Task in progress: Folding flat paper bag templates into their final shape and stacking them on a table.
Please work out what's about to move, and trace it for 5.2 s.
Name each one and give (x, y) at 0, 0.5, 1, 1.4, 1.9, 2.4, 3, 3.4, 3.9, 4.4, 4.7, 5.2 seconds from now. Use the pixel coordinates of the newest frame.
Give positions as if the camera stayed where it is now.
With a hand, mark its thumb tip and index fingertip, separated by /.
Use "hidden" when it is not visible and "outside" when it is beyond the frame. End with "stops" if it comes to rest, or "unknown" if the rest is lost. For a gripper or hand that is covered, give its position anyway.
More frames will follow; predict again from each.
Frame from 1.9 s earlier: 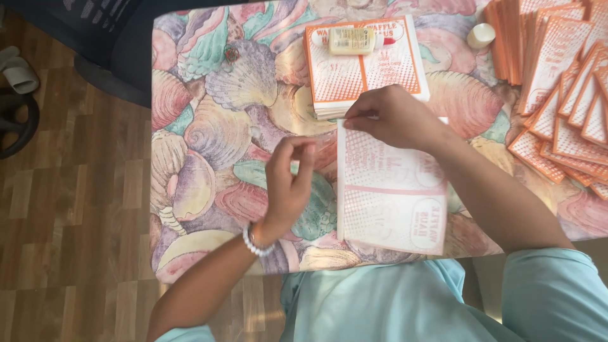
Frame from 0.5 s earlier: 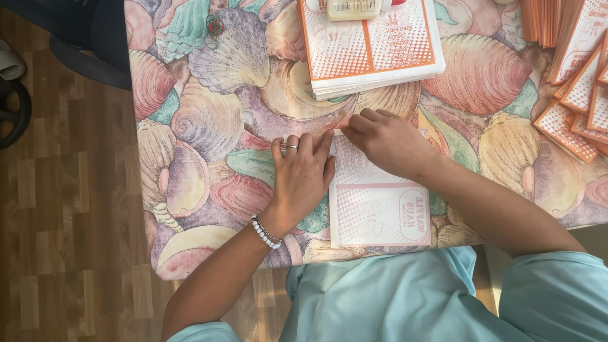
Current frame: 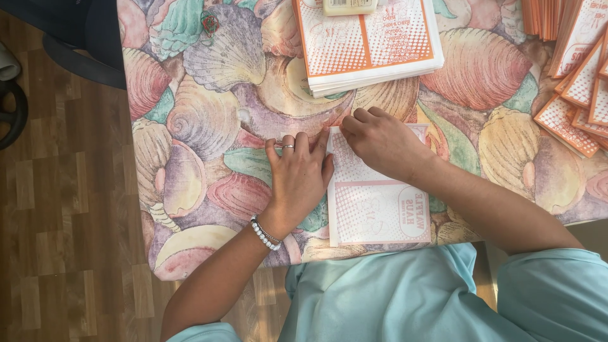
left hand: (329, 155)/(326, 129) (329, 153)/(325, 121) (331, 155)/(347, 125) (331, 157)/(346, 127) (334, 153)/(355, 128) (340, 152)/(363, 128) (343, 150)/(367, 128) (344, 155)/(367, 128) (350, 151)/(365, 126) (358, 151)/(382, 126) stops
right hand: (353, 133)/(355, 136) (349, 134)/(351, 136) (421, 124)/(409, 129) (409, 138)/(398, 133) (412, 142)/(389, 130) (412, 140)/(387, 128) (427, 136)/(416, 132) (399, 132)/(387, 131) (422, 129)/(416, 126) (421, 131)/(423, 135) (420, 131)/(423, 135) (434, 131)/(436, 136)

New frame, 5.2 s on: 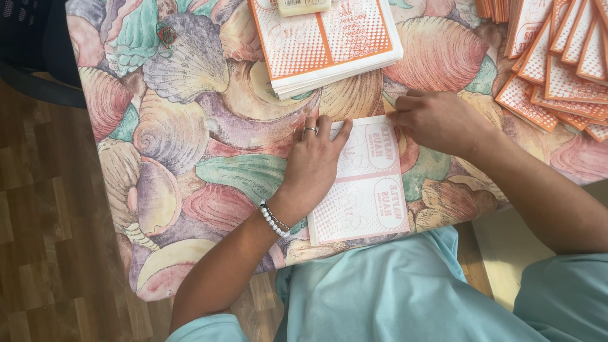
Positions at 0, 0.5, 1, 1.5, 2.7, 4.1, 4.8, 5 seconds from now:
orange and white paper bag template: (355, 178) (355, 181) (347, 176) (351, 115) (355, 117) (369, 116) (342, 107) (341, 98)
left hand: (330, 147)/(347, 122) (330, 146)/(328, 130) (332, 140)/(323, 123) (314, 108)/(282, 73) (302, 104)/(295, 94) (344, 85)/(347, 80) (310, 70)/(312, 69) (314, 70)/(314, 65)
right hand: (400, 122)/(402, 126) (377, 129)/(373, 130) (394, 118)/(391, 117) (363, 106)/(372, 83) (398, 107)/(389, 87) (392, 104)/(421, 16) (384, 114)/(413, 37) (390, 91)/(396, 74)

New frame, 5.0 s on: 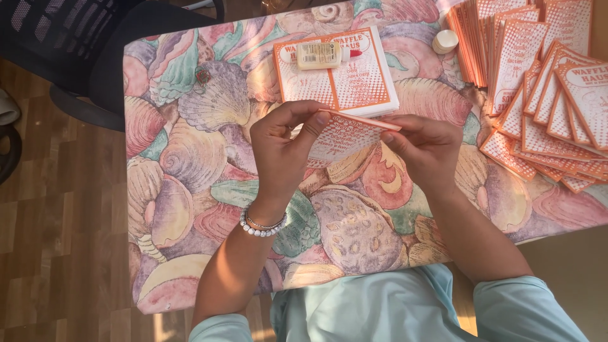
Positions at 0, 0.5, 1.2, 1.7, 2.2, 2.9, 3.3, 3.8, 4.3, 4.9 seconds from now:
orange and white paper bag template: (347, 136) (349, 137) (350, 141) (359, 152) (350, 126) (376, 172) stops
left hand: (327, 113)/(327, 109) (334, 120)/(329, 117) (334, 124)/(331, 120) (332, 121)/(334, 117) (339, 114)/(330, 112) (348, 190)/(354, 167) (347, 191)/(356, 166) (346, 192)/(355, 163) (348, 194)/(358, 162) (352, 199)/(365, 164)
right hand: (388, 135)/(392, 122) (393, 138)/(397, 131) (397, 134)/(399, 129) (358, 141)/(370, 118) (359, 136)/(360, 138) (367, 200)/(366, 199) (370, 199)/(367, 196) (382, 197)/(374, 197) (381, 204)/(378, 198) (408, 200)/(399, 200)

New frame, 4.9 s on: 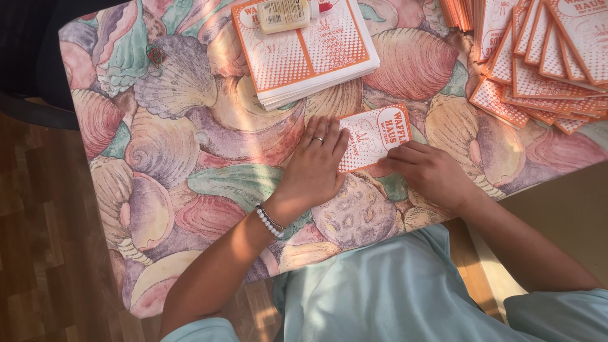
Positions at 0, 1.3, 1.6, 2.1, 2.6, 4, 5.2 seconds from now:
orange and white paper bag template: (361, 141) (362, 139) (361, 140) (359, 142) (366, 143) (575, 23) (555, 22)
left hand: (337, 171)/(347, 132) (337, 171)/(350, 131) (332, 172)/(335, 133) (330, 172)/(332, 133) (339, 131)/(334, 116) (285, 95)/(279, 78) (270, 81)/(266, 84)
right hand: (395, 164)/(386, 165) (389, 164)/(377, 161) (388, 169)/(376, 168) (363, 127)/(346, 113) (410, 116)/(393, 105) outside (287, 83)/(283, 75)

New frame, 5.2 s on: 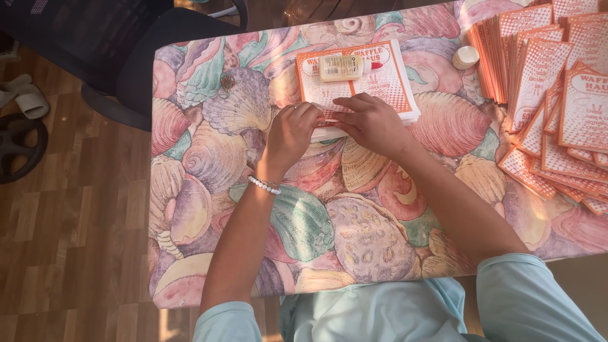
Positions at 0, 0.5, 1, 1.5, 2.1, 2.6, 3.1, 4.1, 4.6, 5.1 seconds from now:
orange and white paper bag template: (354, 85) (352, 85) (352, 87) (353, 84) (349, 80) (365, 6) (368, 80) (357, 125) stops
small glue bottle with red tip: (343, 67) (343, 67) (343, 67) (343, 67) (359, 51) (328, 75) (330, 75) stops
left hand: (325, 119)/(320, 121) (326, 116)/(308, 103) (322, 116)/(323, 110) (321, 109)/(317, 75) (319, 101)/(307, 105) (307, 0)/(298, 7) (304, 67)/(305, 56) (301, 134)/(308, 130) stops
right hand: (338, 123)/(335, 116) (350, 104)/(351, 100) (340, 116)/(342, 110) (343, 110)/(346, 104) (363, 61)/(355, 45) (336, 85)/(325, 69) (402, 95)/(402, 64) (391, 129)/(407, 109) (388, 134)/(412, 95) (391, 134)/(407, 112)

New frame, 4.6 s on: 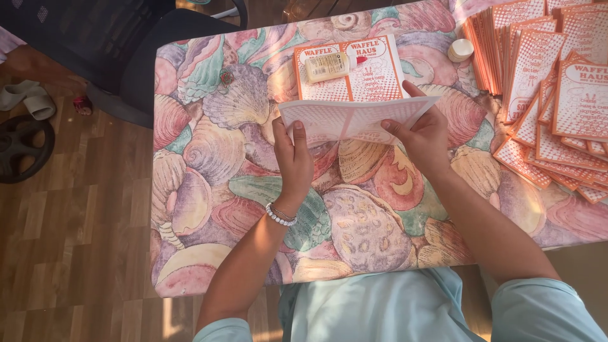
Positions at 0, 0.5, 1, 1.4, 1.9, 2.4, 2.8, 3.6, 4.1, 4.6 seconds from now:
orange and white paper bag template: (350, 121) (348, 117) (348, 112) (341, 121) (381, 208) (368, 200) (367, 198) (367, 196) (363, 138) (353, 129)
left hand: (296, 123)/(303, 122) (296, 126)/(300, 122) (294, 121)/(301, 117) (295, 124)/(299, 128) (306, 176)/(296, 151) (321, 161)/(324, 159) (318, 161)/(322, 156) (318, 159)/(316, 161) (305, 133)/(309, 146) (297, 140)/(304, 136)
right hand: (381, 125)/(404, 85) (384, 125)/(401, 103) (380, 120)/(428, 68) (334, 101)/(337, 78) (361, 147)/(360, 146) (353, 156)/(349, 150) (390, 147)/(383, 139) (392, 144)/(388, 139) (422, 145)/(454, 64) (396, 144)/(412, 101)

